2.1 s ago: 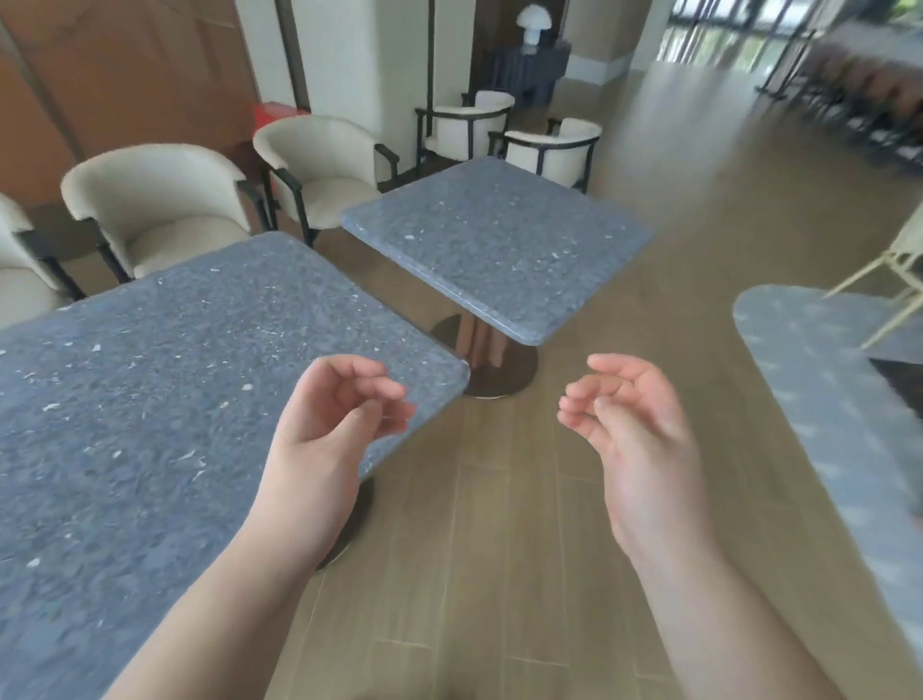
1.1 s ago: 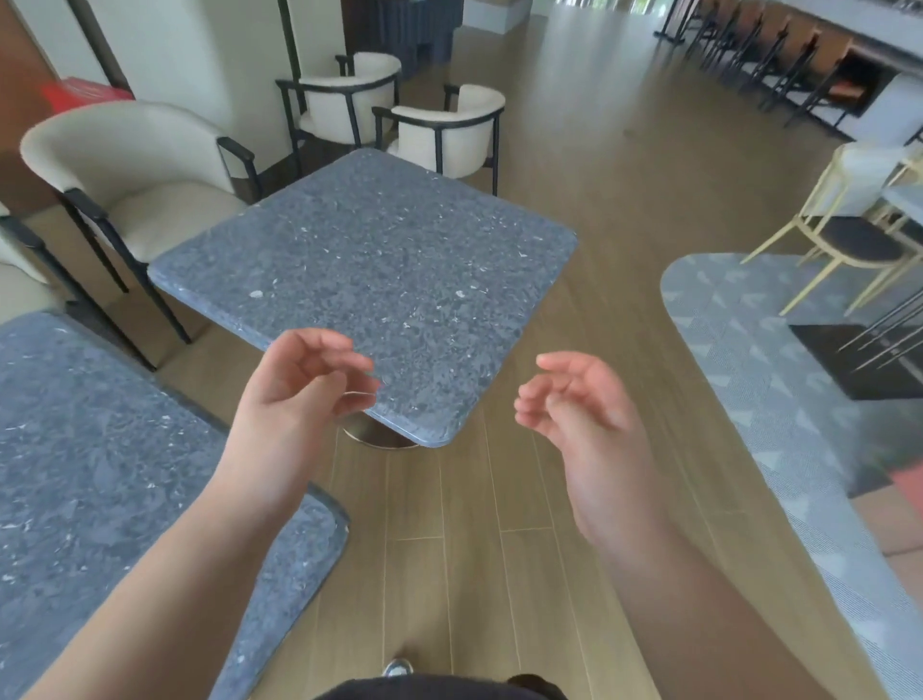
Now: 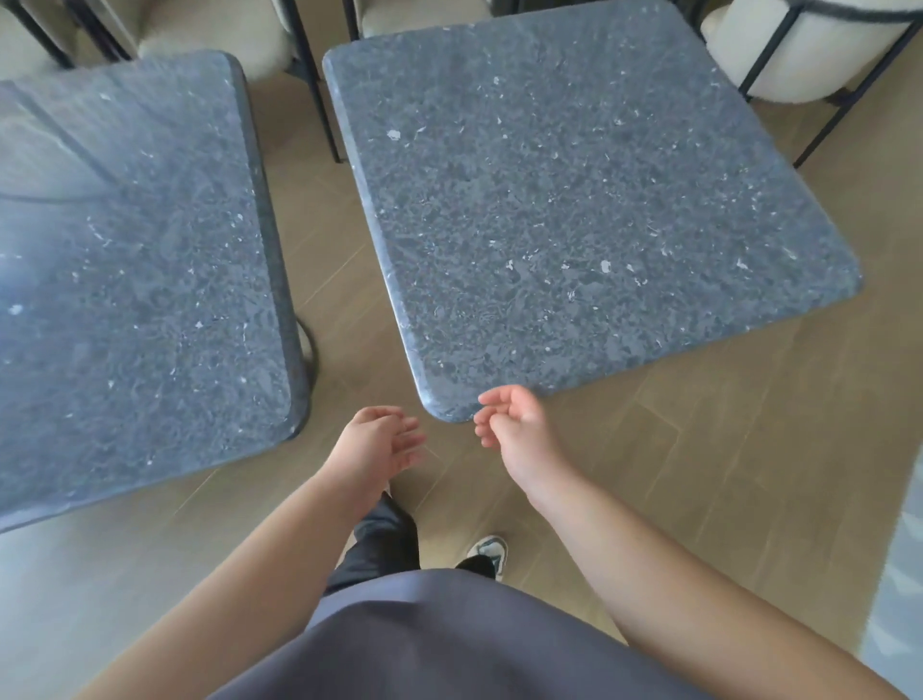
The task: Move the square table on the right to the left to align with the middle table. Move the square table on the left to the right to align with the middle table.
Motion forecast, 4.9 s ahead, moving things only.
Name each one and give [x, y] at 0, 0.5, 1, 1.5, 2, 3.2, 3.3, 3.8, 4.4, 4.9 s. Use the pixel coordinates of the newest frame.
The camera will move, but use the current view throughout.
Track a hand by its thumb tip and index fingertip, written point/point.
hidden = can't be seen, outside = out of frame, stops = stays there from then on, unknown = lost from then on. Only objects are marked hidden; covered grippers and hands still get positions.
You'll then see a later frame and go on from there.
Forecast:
gray speckled square table: [562, 188] [562, 188] [556, 190] [566, 219] [566, 228] [540, 216] [538, 213] [571, 133] stops
left hand: [400, 428]/[402, 417] [409, 378]/[419, 381] [434, 373]/[446, 388] [447, 379]/[446, 391] [439, 378]/[441, 391] [353, 365]/[359, 374] [342, 368]/[350, 373] [425, 298]/[440, 291] outside outside
right hand: [499, 423]/[481, 403] [481, 407]/[475, 408] [477, 375]/[470, 398] [478, 376]/[465, 390] [471, 376]/[458, 392] [391, 365]/[390, 385] [391, 368]/[394, 390] [532, 350]/[530, 335] outside outside

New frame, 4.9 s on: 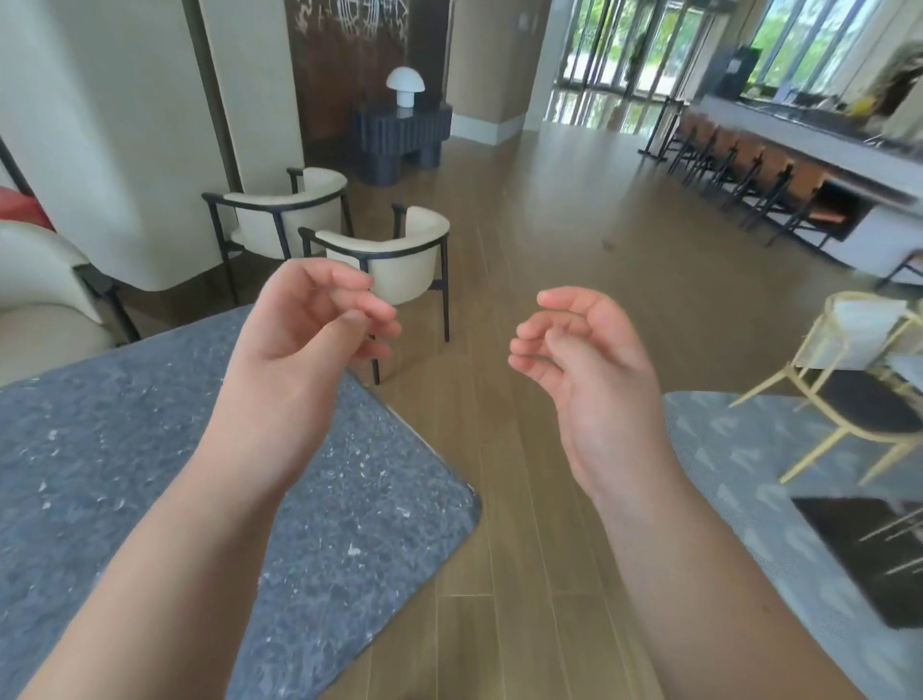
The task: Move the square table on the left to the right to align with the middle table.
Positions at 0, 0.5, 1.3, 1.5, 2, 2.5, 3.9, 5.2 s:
left hand: [352, 314]/[366, 284] [447, 222]/[459, 206] [547, 193]/[557, 180] [516, 184]/[521, 177] [387, 134]/[390, 125] [339, 123]/[339, 115] [85, 114]/[75, 105] outside
right hand: [550, 338]/[536, 305] [579, 240]/[571, 214] [632, 193]/[625, 178] [586, 179]/[577, 166] [457, 128]/[449, 116] [390, 117]/[381, 108] [116, 93]/[103, 85] outside

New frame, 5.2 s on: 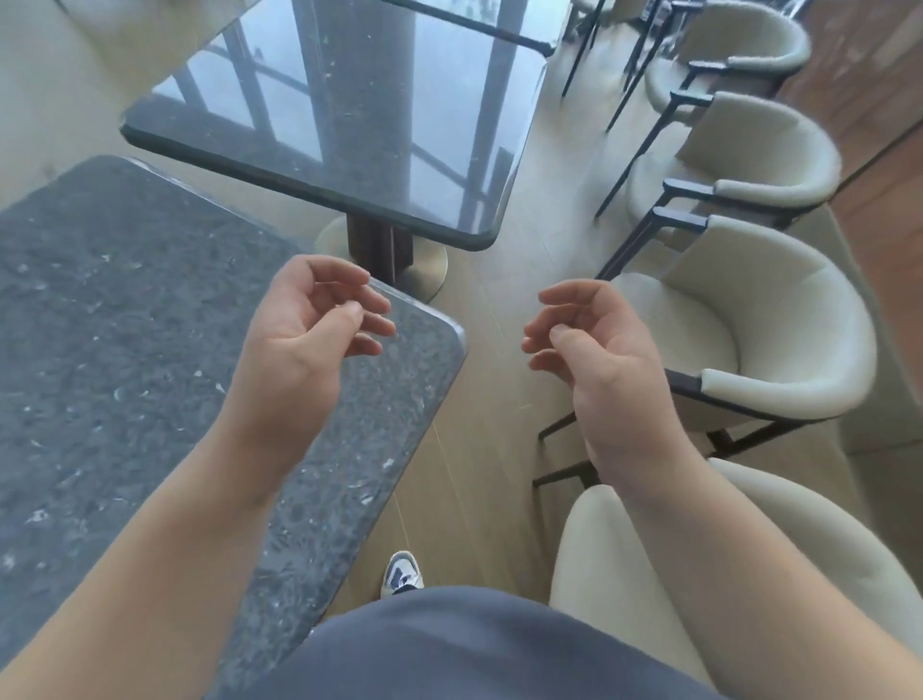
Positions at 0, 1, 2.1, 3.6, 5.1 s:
gray speckled square table: [137, 404] [137, 404] [137, 404] [203, 412] [204, 317]
left hand: [350, 308]/[366, 283] [398, 219]/[391, 205] [454, 403]/[445, 405] [404, 379]/[421, 372] unknown
right hand: [559, 335]/[540, 303] [477, 175]/[458, 164] [465, 314]/[465, 310] [435, 346]/[434, 357] [418, 260]/[423, 265]

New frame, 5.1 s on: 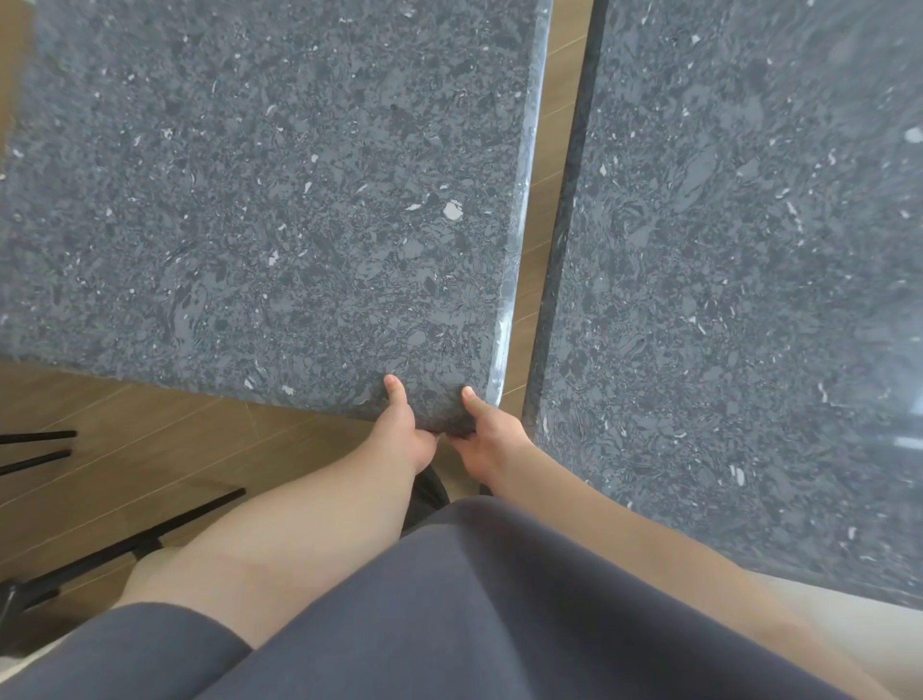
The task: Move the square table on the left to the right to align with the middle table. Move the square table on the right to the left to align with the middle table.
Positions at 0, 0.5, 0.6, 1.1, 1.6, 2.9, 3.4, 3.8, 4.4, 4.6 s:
gray speckled square table: [274, 159] [229, 187] [204, 199] [372, 104] stops
right hand: [454, 395]/[454, 402] [447, 399]/[452, 402] [447, 414]/[461, 411] [80, 380]/[77, 367] outside outside outside outside outside outside

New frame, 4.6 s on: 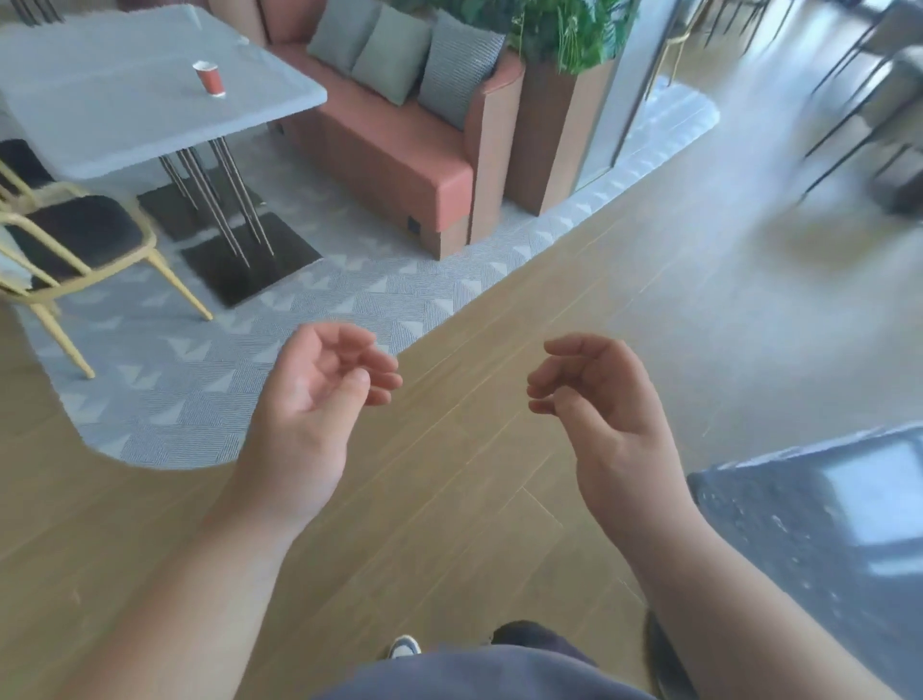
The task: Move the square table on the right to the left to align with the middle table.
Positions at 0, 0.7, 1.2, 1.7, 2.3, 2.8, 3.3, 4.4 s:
gray speckled square table: [844, 563] [844, 563] [844, 563] [844, 563] [844, 563] [844, 563] [844, 563] outside
left hand: [359, 371]/[376, 345] [678, 168]/[694, 156] [716, 104]/[730, 96] [831, 94]/[846, 91] outside outside outside outside
right hand: [569, 400]/[547, 355] [792, 215]/[789, 185] [806, 146]/[811, 125] [899, 136]/[910, 122] outside outside outside outside

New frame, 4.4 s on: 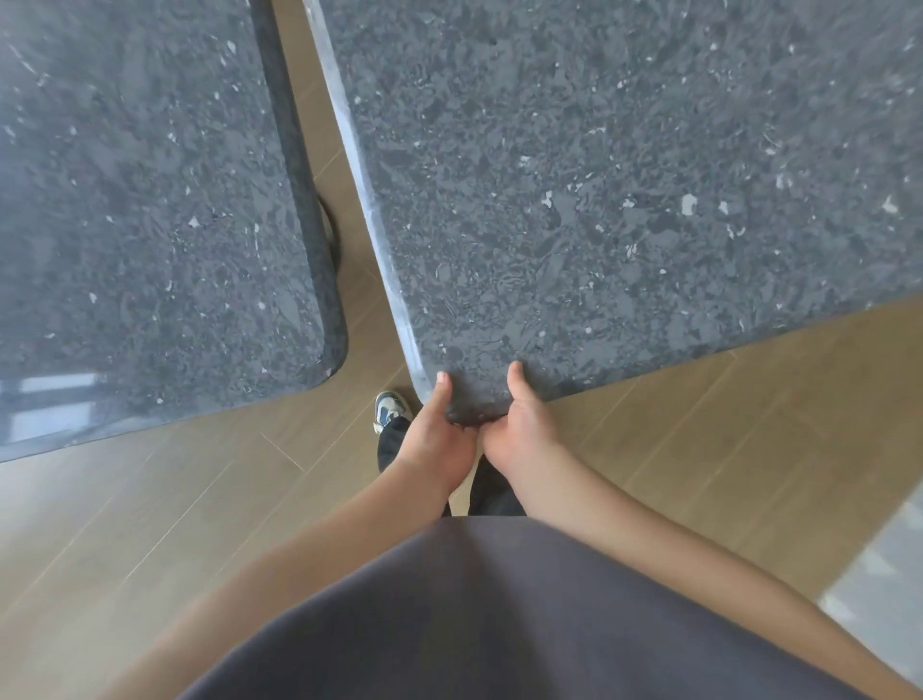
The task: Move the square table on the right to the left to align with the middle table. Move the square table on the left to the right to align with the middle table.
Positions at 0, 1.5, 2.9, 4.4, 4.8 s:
gray speckled square table: [627, 144] [602, 133] outside stops
left hand: [449, 373]/[489, 379] [393, 350]/[414, 369] [916, 442]/outside unknown
right hand: [507, 359]/[482, 367] [451, 342]/[440, 365] outside unknown

